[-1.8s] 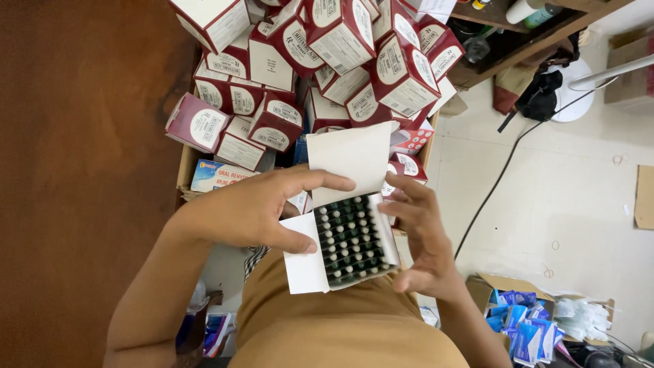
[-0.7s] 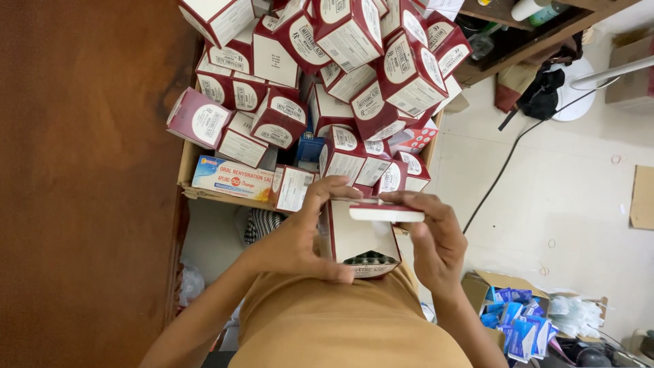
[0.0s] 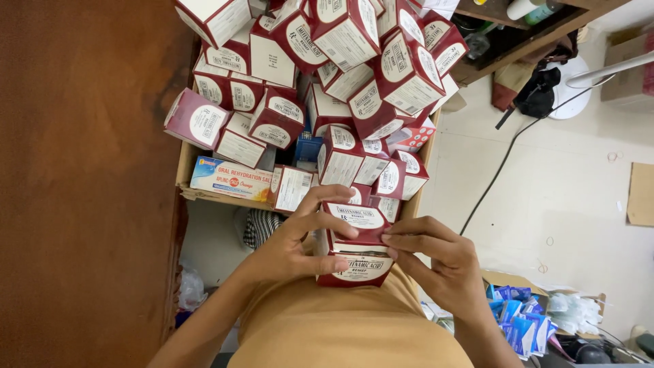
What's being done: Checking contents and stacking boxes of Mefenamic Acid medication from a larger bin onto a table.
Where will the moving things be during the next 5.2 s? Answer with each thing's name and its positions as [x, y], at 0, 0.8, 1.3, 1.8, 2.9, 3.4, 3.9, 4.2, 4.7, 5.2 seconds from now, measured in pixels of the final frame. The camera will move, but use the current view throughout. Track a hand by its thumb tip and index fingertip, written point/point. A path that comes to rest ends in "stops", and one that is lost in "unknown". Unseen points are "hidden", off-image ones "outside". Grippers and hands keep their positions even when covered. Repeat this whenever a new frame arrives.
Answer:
maroon and white Mefenamic Acid box: [357, 243] [356, 246] [361, 240] [354, 225] outside outside outside outside outside outside
left hand: [344, 272]/[353, 232] [345, 276]/[350, 257] [348, 267]/[350, 254] [321, 222]/[329, 205] [0, 291]/outside outside outside outside outside outside
right hand: [391, 253]/[387, 240] [387, 267]/[383, 250] [372, 253]/[357, 224] [380, 212]/[361, 184] [37, 261]/outside outside outside outside outside outside

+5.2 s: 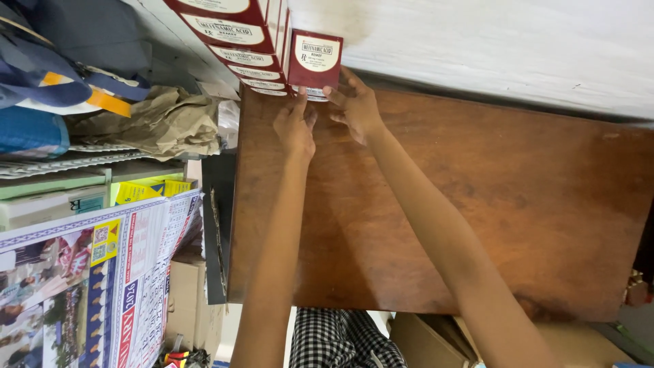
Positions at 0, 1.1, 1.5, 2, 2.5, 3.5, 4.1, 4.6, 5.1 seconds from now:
maroon and white Mefenamic Acid box: [544, 345] [544, 345] [581, 307] [589, 354] outside outside outside outside outside
left hand: [304, 90]/[303, 99] [452, 307]/[455, 301] [554, 309]/[552, 276] [579, 343]/[564, 317] outside outside outside outside outside
right hand: [325, 88]/[339, 65] [511, 364]/[514, 351] outside outside outside outside outside outside outside

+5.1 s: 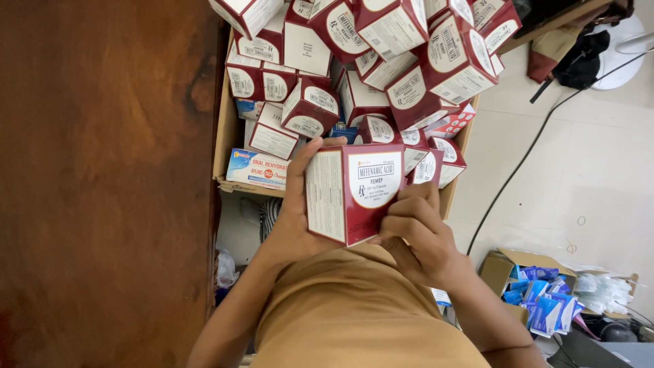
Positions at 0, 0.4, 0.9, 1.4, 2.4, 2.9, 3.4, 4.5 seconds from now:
maroon and white Mefenamic Acid box: [356, 193] [355, 192] [346, 169] [347, 158] [370, 194] [367, 181] [361, 174] [374, 210]
left hand: [363, 241]/[317, 146] [363, 239]/[316, 144] [366, 226]/[305, 128] [371, 210]/[289, 116] [371, 251]/[329, 144] [374, 232]/[325, 134] [369, 224]/[326, 134] [352, 261]/[336, 160]
right hand: [378, 233]/[385, 226] [379, 237]/[382, 223] [397, 205]/[394, 207] [391, 219]/[399, 219] [407, 234]/[406, 203] [399, 220]/[397, 187] [399, 202]/[402, 195] [467, 137]/[469, 126]

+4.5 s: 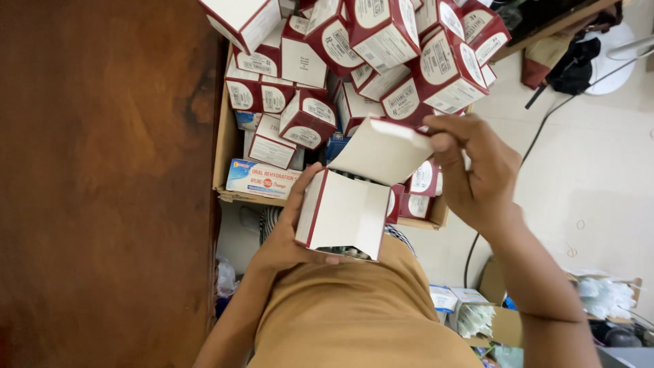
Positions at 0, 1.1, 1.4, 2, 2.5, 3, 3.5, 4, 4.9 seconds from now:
maroon and white Mefenamic Acid box: [345, 213] [360, 212] [345, 200] [331, 180] [346, 188] [347, 187] [349, 187] [348, 184] [334, 184]
blister strip of green and white capsules: hidden hidden hidden hidden hidden hidden [350, 202] [356, 216] [397, 185]
left hand: [337, 264]/[315, 166] [349, 237]/[334, 167] [296, 211]/[304, 222] [293, 207]/[307, 206] [309, 214]/[320, 219] [312, 208]/[322, 220] [312, 201]/[319, 221] [314, 203]/[321, 217] [296, 197]/[303, 191]
right hand: [434, 136]/[436, 125] [439, 84]/[421, 118] [429, 87]/[428, 107] [353, 218]/[349, 206] [357, 236]/[355, 224] [360, 218]/[369, 214] [374, 216]/[382, 208] [362, 224]/[364, 176] [426, 189]/[409, 160]

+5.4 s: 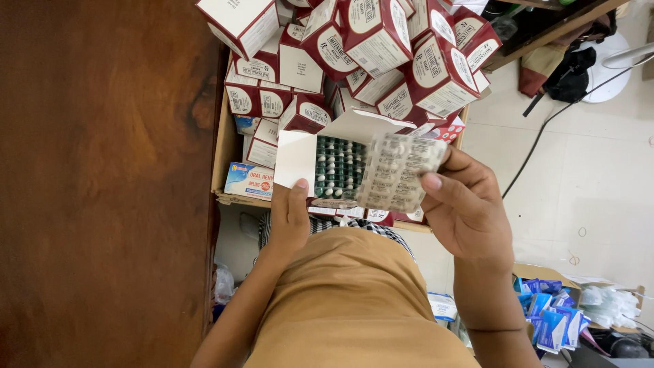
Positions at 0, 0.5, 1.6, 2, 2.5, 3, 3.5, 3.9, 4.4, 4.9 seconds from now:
maroon and white Mefenamic Acid box: [339, 169] [344, 166] [357, 170] [361, 171] [357, 172] [356, 170] [349, 168] [349, 166] [358, 165] [371, 190]
blister strip of green and white capsules: [401, 173] [404, 183] [366, 193] [359, 200] [355, 195] [358, 195] [350, 192] hidden hidden hidden
left hand: [301, 182]/[310, 186] [308, 184]/[313, 158] [323, 186]/[330, 186] [328, 189]/[336, 174] [326, 187]/[332, 173] [327, 187]/[335, 172] [318, 181]/[329, 182] [311, 178]/[319, 178] [304, 184]/[316, 191] [350, 204]/[365, 177]
right hand: [432, 179]/[415, 148] [422, 190]/[404, 138] [371, 203]/[372, 181] [362, 210]/[358, 193] [361, 204]/[359, 185] [380, 198]/[363, 183] [370, 201]/[360, 186] [371, 212]/[353, 187] [424, 178]/[446, 144] [386, 168]/[379, 151]

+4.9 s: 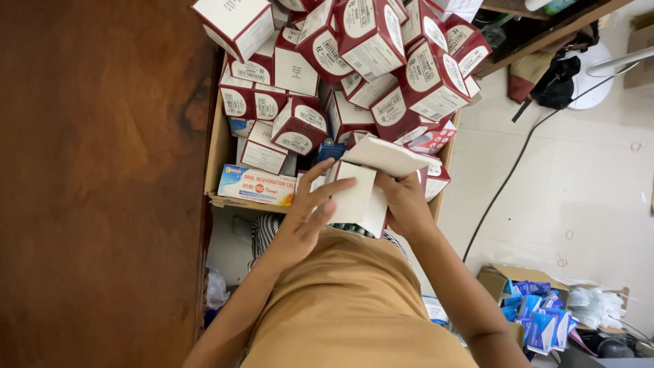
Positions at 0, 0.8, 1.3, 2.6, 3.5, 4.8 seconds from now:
maroon and white Mefenamic Acid box: [358, 196] [344, 186] [344, 187] [354, 197] [237, 193] outside
left hand: [338, 209]/[352, 182] [307, 207]/[314, 146] [337, 215]/[325, 173] [315, 172]/[333, 165] [238, 237]/[215, 199] outside
right hand: [372, 174]/[365, 158] [371, 218]/[367, 200] [375, 205]/[372, 191] [392, 186]/[374, 166] [287, 209]/[271, 156] outside

